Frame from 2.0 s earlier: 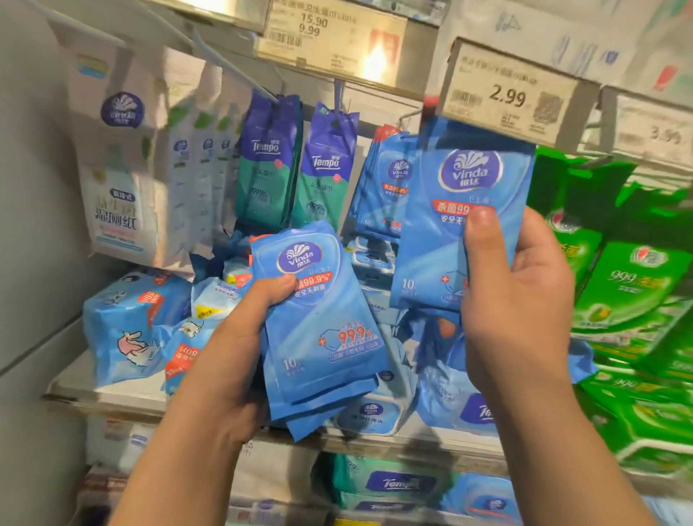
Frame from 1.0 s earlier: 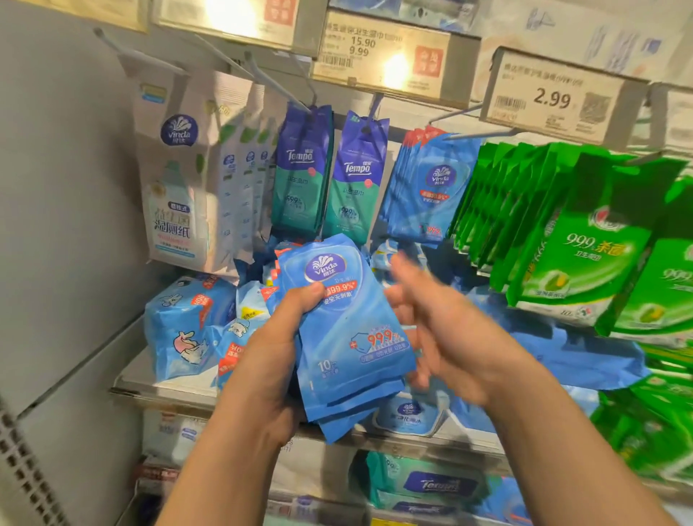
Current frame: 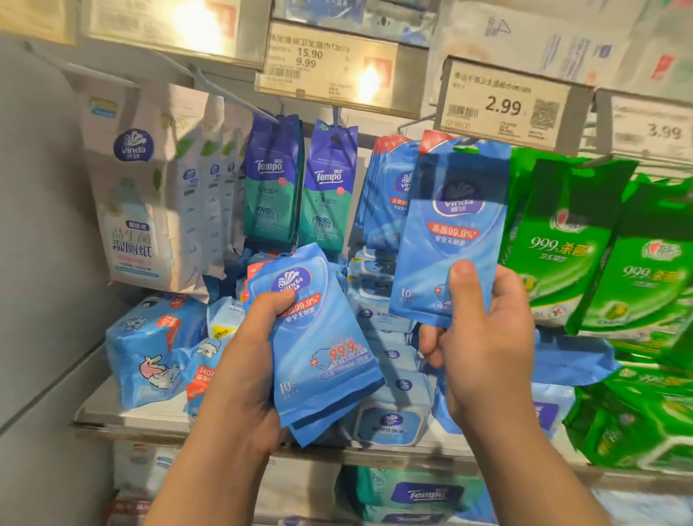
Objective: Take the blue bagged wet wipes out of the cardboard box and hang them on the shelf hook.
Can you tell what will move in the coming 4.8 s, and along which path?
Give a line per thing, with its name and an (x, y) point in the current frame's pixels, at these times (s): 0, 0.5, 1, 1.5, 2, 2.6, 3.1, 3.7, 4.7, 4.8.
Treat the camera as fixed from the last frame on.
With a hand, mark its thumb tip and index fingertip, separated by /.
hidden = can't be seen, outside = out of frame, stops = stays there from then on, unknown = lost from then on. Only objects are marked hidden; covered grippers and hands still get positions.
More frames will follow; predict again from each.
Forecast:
bunch of blue Vinda wipe packs: (317, 339) (314, 341) (321, 349) (356, 355) (341, 343) (311, 314) (360, 318) (330, 316) (488, 243) (499, 229)
blue Vinda wipe pack: (450, 233) (404, 206) (414, 200) (414, 200) hidden hidden hidden hidden hidden hidden
blue Vinda wipe pack: hidden hidden (390, 301) (489, 228) (421, 211) (419, 201) hidden hidden hidden hidden
blue Vinda wipe pack: hidden hidden hidden hidden hidden (374, 330) (469, 232) (436, 226) hidden hidden
left hand: (306, 291)/(329, 298) (311, 297)/(320, 292) (322, 294)/(329, 294) (344, 308)/(351, 311) (329, 308)/(335, 309) (333, 292)/(329, 291) (354, 312)/(349, 296) (324, 316)/(322, 297) (449, 296)/(463, 263) (457, 280)/(472, 246)
right hand: (464, 261)/(459, 280) (393, 240)/(382, 252) (411, 308)/(413, 332) (501, 259)/(493, 277) (421, 246)/(414, 260) (380, 322)/(384, 328) (480, 240)/(484, 239) (434, 282)/(419, 307) (480, 273)/(471, 276) (484, 252)/(478, 259)

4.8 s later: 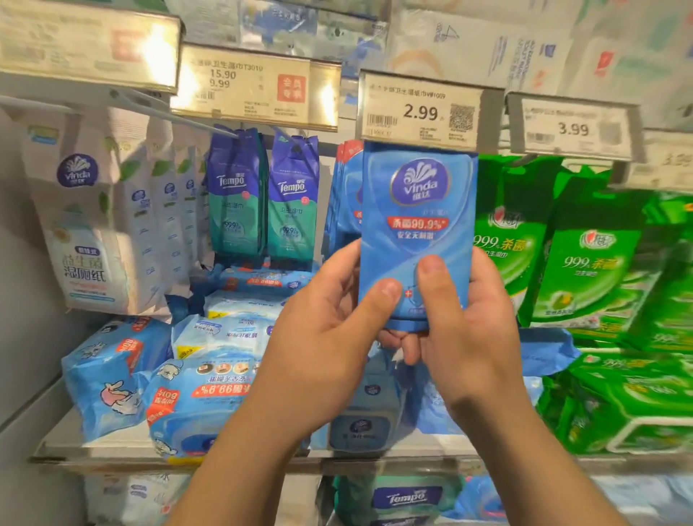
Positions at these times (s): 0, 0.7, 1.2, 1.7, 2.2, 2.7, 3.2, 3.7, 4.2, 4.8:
bunch of blue Vinda wipe packs: (417, 233) (379, 210) (360, 230) hidden hidden hidden hidden hidden hidden hidden
left hand: (394, 284)/(407, 249) (364, 250)/(354, 275) (157, 485)/(154, 394) unknown
right hand: (419, 254)/(416, 261) (380, 259)/(371, 273) (252, 384)/(242, 406) unknown

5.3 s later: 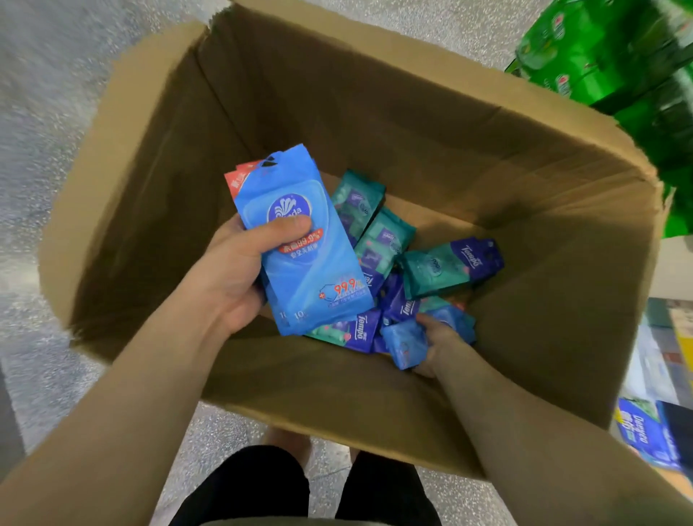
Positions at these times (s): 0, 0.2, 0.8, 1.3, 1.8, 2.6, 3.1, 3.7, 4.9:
bunch of blue Vinda wipe packs: (301, 244) (290, 247) outside hidden hidden hidden hidden hidden hidden
left hand: (314, 231)/(309, 209) (299, 237)/(299, 210) unknown
right hand: (409, 314)/(400, 330) (421, 313)/(420, 325) unknown

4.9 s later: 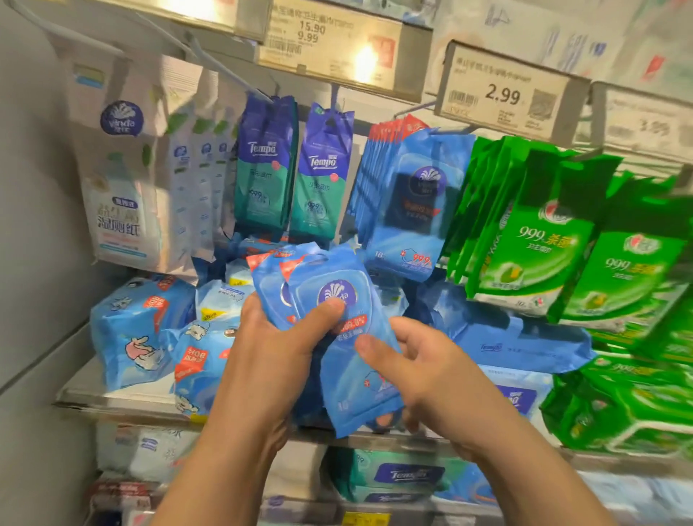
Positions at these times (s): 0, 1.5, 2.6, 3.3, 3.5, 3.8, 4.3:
bunch of blue Vinda wipe packs: (298, 309) (396, 281) (416, 215) stops
blue Vinda wipe pack: (349, 338) (446, 171) hidden hidden hidden hidden hidden
left hand: (348, 299)/(324, 280) (391, 294)/(405, 268) (340, 343)/(329, 346) unknown
right hand: (354, 336)/(357, 346) (444, 299)/(425, 322) (381, 335)/(356, 351) unknown

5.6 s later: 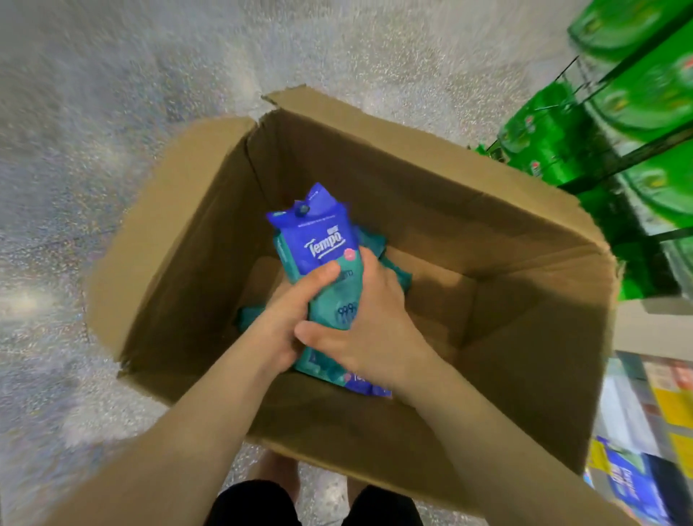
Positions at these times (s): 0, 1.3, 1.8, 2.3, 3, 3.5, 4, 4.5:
teal and purple Tempo wipe packs: (325, 271) (455, 387) hidden hidden hidden hidden hidden hidden
left hand: (342, 267)/(339, 258) (517, 382)/(483, 339) unknown
right hand: (301, 323)/(348, 257) outside unknown

